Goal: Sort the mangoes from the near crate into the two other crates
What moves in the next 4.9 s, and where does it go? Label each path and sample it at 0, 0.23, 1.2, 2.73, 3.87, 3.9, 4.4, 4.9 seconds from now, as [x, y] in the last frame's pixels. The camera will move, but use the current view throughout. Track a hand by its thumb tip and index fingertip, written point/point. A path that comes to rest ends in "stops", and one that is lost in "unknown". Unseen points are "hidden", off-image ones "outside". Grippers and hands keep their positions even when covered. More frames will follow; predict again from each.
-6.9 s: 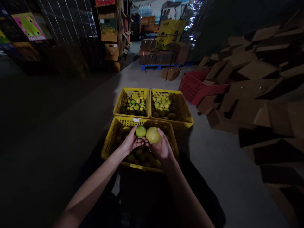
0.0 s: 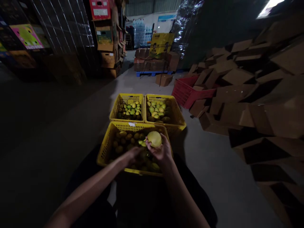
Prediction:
large yellow-green mango: hidden hidden hidden [132, 142] [159, 146] [160, 146] [152, 141] [149, 140]
small yellow mango: hidden hidden hidden hidden hidden hidden [137, 123] [136, 132]
left hand: [142, 146]/[141, 142] [115, 119]/[114, 117] [124, 131]/[127, 130] [136, 138]/[135, 137] unknown
right hand: [159, 134]/[153, 133] [159, 135]/[152, 134] [157, 128]/[155, 124] [155, 135]/[154, 135] [161, 138]/[158, 139] [162, 138]/[159, 139] [156, 130]/[152, 131] [152, 134]/[148, 134]

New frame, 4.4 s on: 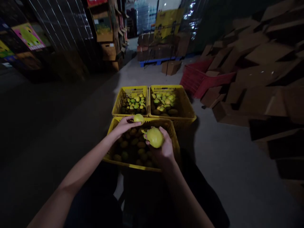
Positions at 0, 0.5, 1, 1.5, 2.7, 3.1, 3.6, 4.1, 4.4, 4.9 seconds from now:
large yellow-green mango: [154, 137] [150, 137] [150, 140] [148, 138] [141, 131] [140, 131] [142, 131] [148, 134] [147, 134] [155, 132]
small yellow mango: [138, 119] [136, 129] [138, 133] [136, 128] [130, 129] [129, 129] [129, 129] [135, 133] [135, 128] [140, 129]
left hand: [142, 123]/[141, 119] [142, 137]/[138, 124] [142, 141]/[140, 126] [138, 130]/[137, 121] [126, 120]/[132, 131] [124, 119]/[130, 131] [126, 119]/[132, 130] [133, 124]/[137, 134] [135, 125]/[134, 125] [140, 133]/[140, 125]
right hand: [159, 126]/[154, 127] [153, 131]/[150, 130] [152, 132]/[148, 133] [152, 131]/[146, 125] [144, 138]/[142, 126] [143, 136]/[141, 128] [145, 132]/[141, 131] [155, 126]/[146, 129] [154, 126]/[145, 131] [162, 122]/[155, 125]

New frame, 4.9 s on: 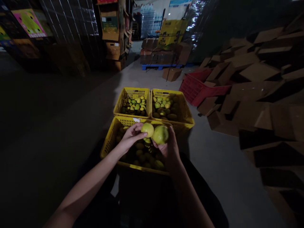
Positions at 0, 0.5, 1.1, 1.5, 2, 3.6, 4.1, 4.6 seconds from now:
large yellow-green mango: [161, 134] [161, 137] [159, 137] [157, 137] [155, 140] [173, 140] [161, 132] [150, 125]
small yellow mango: [147, 130] [148, 131] [142, 136] [141, 131] [138, 134] [138, 117] hidden hidden
left hand: [147, 134]/[147, 126] [144, 131]/[147, 124] [140, 126]/[145, 141] [144, 128]/[144, 124] [137, 125]/[142, 131] [134, 122]/[133, 121] [131, 153]/[129, 147] [128, 147]/[127, 142]

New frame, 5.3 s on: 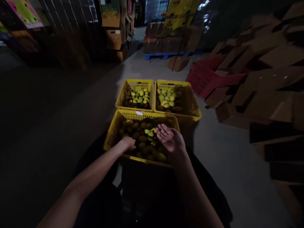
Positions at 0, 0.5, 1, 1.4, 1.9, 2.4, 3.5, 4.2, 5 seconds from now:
long yellow-green mango: hidden hidden [131, 132] [159, 134] [167, 132] [176, 138] [161, 127] [155, 126] [154, 131]
golden yellow mango: hidden hidden hidden hidden hidden hidden [131, 127] [136, 114] [132, 125]
left hand: [135, 149]/[134, 146] [137, 141]/[138, 135] [137, 127]/[136, 128] [141, 112]/[139, 122] unknown
right hand: [166, 129]/[162, 123] [168, 131]/[168, 129] [167, 129]/[166, 128] [164, 124]/[156, 125] [171, 127]/[166, 126] [182, 136]/[178, 134] [169, 123]/[165, 121] [158, 121]/[153, 124] [161, 122]/[152, 122]

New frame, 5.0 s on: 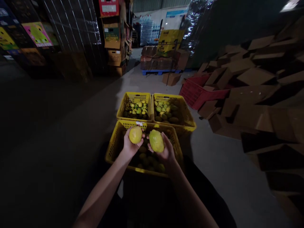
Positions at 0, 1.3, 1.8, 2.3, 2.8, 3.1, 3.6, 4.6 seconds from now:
long yellow-green mango: [156, 141] [152, 139] [149, 143] [140, 147] [151, 140] [151, 142] [151, 143] [153, 140]
golden yellow mango: [135, 135] [132, 135] [130, 135] [127, 133] [137, 140] [136, 141] [136, 141] [140, 137]
left hand: [134, 128]/[138, 125] [130, 129]/[133, 125] [128, 128]/[131, 124] [124, 128]/[127, 123] [133, 129]/[135, 131] [133, 129]/[134, 133] [135, 129]/[136, 132] [137, 129]/[141, 131]
right hand: [162, 132]/[154, 132] [148, 145]/[150, 134] [151, 140]/[151, 136] [139, 145]/[135, 144] [146, 146]/[152, 133] [144, 151]/[151, 134] [145, 150]/[150, 135] [151, 137]/[154, 136]

